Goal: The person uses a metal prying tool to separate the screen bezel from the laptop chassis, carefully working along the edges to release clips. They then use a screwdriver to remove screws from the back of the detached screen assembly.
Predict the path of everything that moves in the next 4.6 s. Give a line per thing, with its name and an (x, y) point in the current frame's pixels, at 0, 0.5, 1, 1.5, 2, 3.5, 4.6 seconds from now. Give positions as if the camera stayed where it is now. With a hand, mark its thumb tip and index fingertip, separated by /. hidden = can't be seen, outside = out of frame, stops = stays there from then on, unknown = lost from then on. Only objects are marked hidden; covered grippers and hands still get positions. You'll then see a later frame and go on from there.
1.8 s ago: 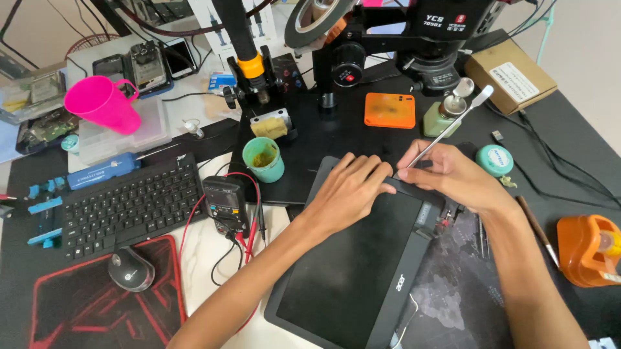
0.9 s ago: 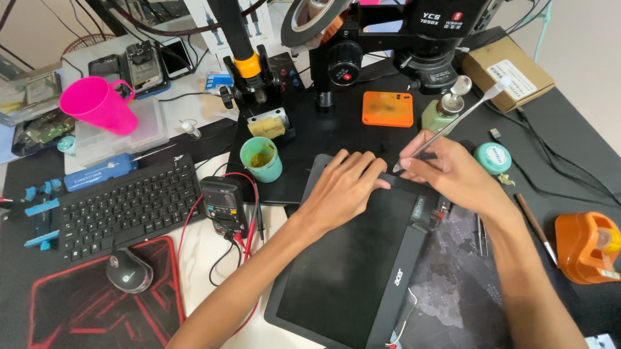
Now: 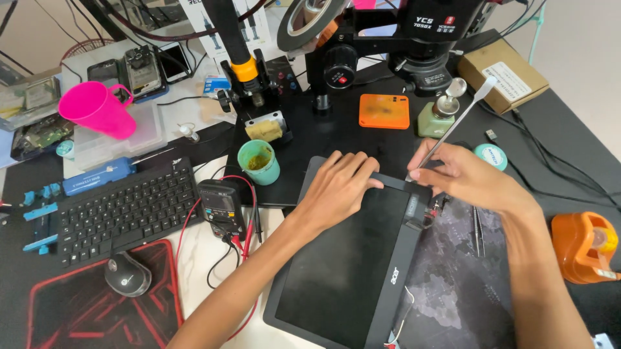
metal prying tool: (451, 129) (445, 133) (456, 129) (479, 119) (480, 120) (464, 296) outside
laptop screen assembly with red lid: (344, 255) (345, 254) (346, 257) (342, 246) (351, 251) (369, 230) (399, 213)
black Acer screen bezel: (344, 255) (345, 254) (346, 257) (342, 246) (351, 251) (369, 230) (399, 213)
left hand: (379, 183)/(370, 175) (378, 184)/(374, 170) (395, 188)/(392, 177) (378, 174)/(378, 163) (366, 163)/(363, 153) (296, 147)/(290, 145) (320, 194)/(291, 166)
right hand: (416, 177)/(414, 173) (411, 176)/(413, 170) (413, 172)/(413, 166) (423, 155)/(425, 150) (438, 144)/(436, 139) (421, 263)/(450, 261) outside/(603, 198)

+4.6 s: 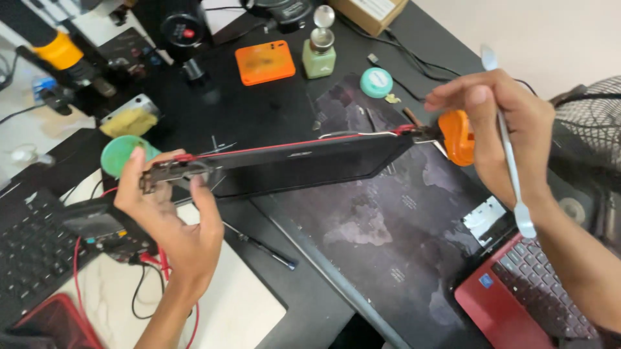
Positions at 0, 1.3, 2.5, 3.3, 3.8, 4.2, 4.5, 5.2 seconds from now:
metal prying tool: (507, 145) (450, 215) (443, 170) (460, 132) (478, 124) (482, 178) (469, 183) (471, 180)
laptop screen assembly with red lid: (291, 169) (314, 238) (276, 219) (272, 205) (253, 207) (233, 239) (218, 259) (212, 254)
black Acer screen bezel: (291, 169) (314, 238) (276, 219) (272, 205) (253, 207) (233, 239) (218, 259) (212, 254)
left hand: (201, 180)/(138, 161) (234, 238)/(210, 237) (324, 208)/(333, 196) (373, 173)/(394, 154) (348, 192)/(404, 168) (262, 249)/(277, 244) (267, 250)/(270, 258) (273, 270)/(291, 243)
right hand: (472, 84)/(448, 91) (402, 199)/(390, 203) (425, 168)/(405, 189) (425, 141)/(414, 132) (438, 143)/(441, 132) (403, 199)/(414, 189) (390, 212)/(401, 201) (388, 208)/(401, 205)

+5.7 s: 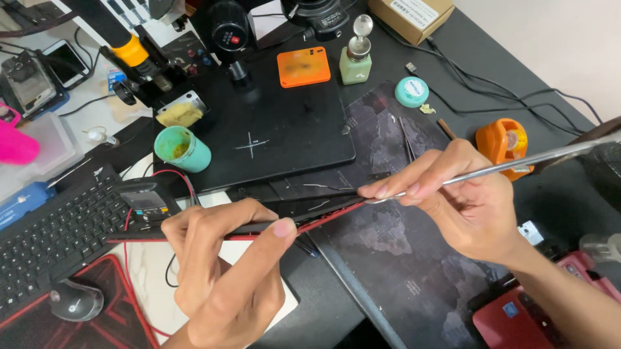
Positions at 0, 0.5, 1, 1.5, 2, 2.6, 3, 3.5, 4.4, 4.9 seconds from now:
metal prying tool: (493, 170) (485, 154) (450, 144) (416, 175) (387, 178) (377, 175) (379, 175) (397, 173) (396, 175) (401, 173)
laptop screen assembly with red lid: (247, 219) (259, 229) (304, 231) (329, 234) (326, 234) (321, 232) (315, 236) (325, 234) (336, 249) (335, 254)
black Acer screen bezel: (247, 219) (259, 229) (304, 231) (329, 234) (326, 234) (321, 232) (315, 236) (325, 234) (336, 249) (335, 254)
left hand: (269, 238)/(283, 215) (325, 245)/(369, 240) (405, 255)/(418, 225) (419, 280)/(430, 256) (410, 265)/(411, 248) (406, 264)/(402, 248) (411, 265)/(396, 243) (344, 197)/(329, 177) (343, 218)/(329, 166) (347, 227)/(328, 185)
right hand: (410, 194)/(421, 191) (420, 181)/(420, 177) (446, 152)/(436, 165) (397, 211)/(423, 202) (396, 203)/(408, 195) (389, 203)/(398, 196) (382, 203)/(395, 193) (385, 208)/(408, 195) (386, 214)/(406, 198) (386, 214)/(409, 201)

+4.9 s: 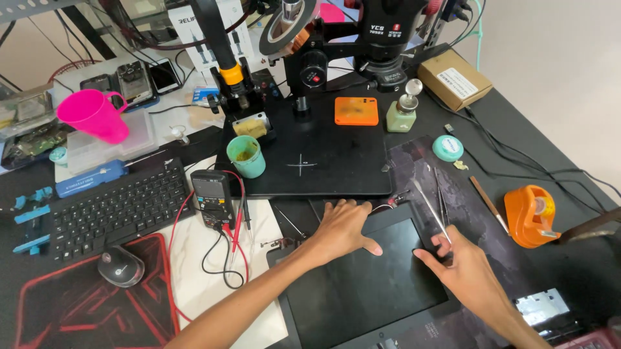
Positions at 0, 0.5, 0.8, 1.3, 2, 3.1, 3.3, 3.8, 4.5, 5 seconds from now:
metal prying tool: (436, 218) (467, 206) (474, 188) (569, 170) (510, 184) (486, 140) (475, 141) (470, 130) (465, 124) (471, 123)
laptop screen assembly with red lid: (361, 281) (342, 232) (343, 211) (336, 202) (328, 204) (332, 198) stops
black Acer screen bezel: (361, 281) (342, 232) (343, 211) (336, 202) (328, 204) (332, 198) stops
left hand: (378, 257)/(365, 216) (380, 211)/(379, 194) (380, 196)/(388, 180) (382, 194)/(387, 177) (369, 198)/(384, 176) (376, 195)/(387, 172) (380, 189)/(387, 170) (382, 182)/(384, 179) (379, 192)/(381, 183) (355, 193)/(360, 179)
right hand: (416, 253)/(439, 246) (440, 235)/(460, 242) (462, 212)/(443, 208) (525, 188)/(510, 191) (455, 182)/(467, 173) (444, 159)/(446, 156) (436, 159)/(436, 156) (428, 154)/(432, 145) (419, 156)/(421, 147) (423, 156)/(422, 147)

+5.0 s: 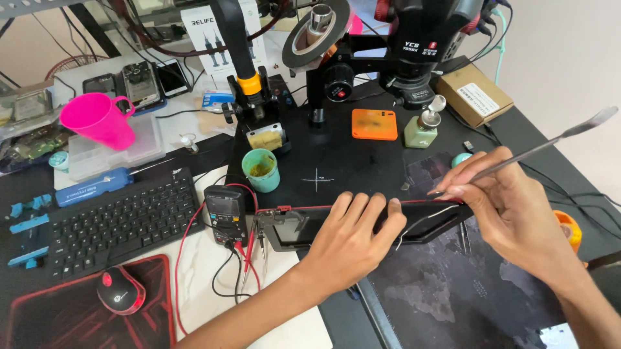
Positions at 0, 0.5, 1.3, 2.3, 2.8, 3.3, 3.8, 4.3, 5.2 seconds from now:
metal prying tool: (519, 156) (488, 146) (476, 175) (453, 186) (450, 141) (440, 146) (395, 145) (407, 125) (468, 219)
laptop screen assembly with red lid: (361, 225) (358, 224) (350, 220) (361, 217) (359, 217) (357, 219) (365, 216) (363, 216) (356, 206)
black Acer screen bezel: (361, 225) (358, 225) (350, 220) (360, 217) (358, 217) (355, 219) (363, 216) (361, 216) (355, 208)
left hand: (385, 223)/(392, 208) (384, 219)/(390, 207) (354, 221)/(359, 198) (362, 220)/(361, 198) (317, 220)/(324, 203) (305, 218)/(275, 199) (314, 220)/(288, 196) (314, 222)/(303, 198) (303, 209)/(290, 190)
right hand: (460, 187)/(461, 178) (435, 180)/(434, 172) (412, 188)/(414, 183) (391, 193)/(393, 189) (396, 177)/(402, 167) (384, 181)/(390, 171) (343, 185)/(348, 174) (354, 164)/(359, 150) (444, 221)/(454, 195)

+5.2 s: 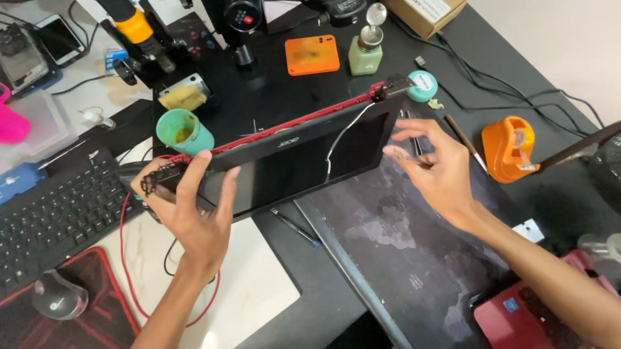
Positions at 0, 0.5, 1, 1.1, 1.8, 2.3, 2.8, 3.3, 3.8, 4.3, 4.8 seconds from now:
metal prying tool: (415, 145) (421, 161) (420, 192) (414, 190) (410, 189) (435, 179) (430, 167) (431, 148) (427, 207) (417, 128) (416, 126)
laptop screen assembly with red lid: (291, 157) (299, 171) (336, 210) (336, 211) (334, 224) stops
black Acer screen bezel: (291, 159) (305, 172) (343, 211) (343, 211) (340, 223) (351, 223) (348, 222) (348, 221) (334, 260) (344, 266) (369, 242)
left hand: (234, 173)/(205, 156) (258, 157)/(234, 137) (300, 177)/(286, 155) (298, 177)/(286, 156) (284, 192)/(276, 173) (279, 191)/(271, 174) (272, 197)/(263, 178) (248, 220)/(230, 190) (252, 239)/(240, 209) (259, 230)/(248, 197) (272, 209)/(262, 164)
right hand: (391, 153)/(398, 122) (401, 157)/(415, 152) (412, 195)/(428, 191) (411, 193)/(426, 189) (402, 196)/(421, 193) (428, 181)/(440, 195) (428, 169)/(451, 187) (431, 157)/(452, 184) (422, 221)/(438, 230) (420, 127)/(422, 127) (430, 116)/(424, 116)

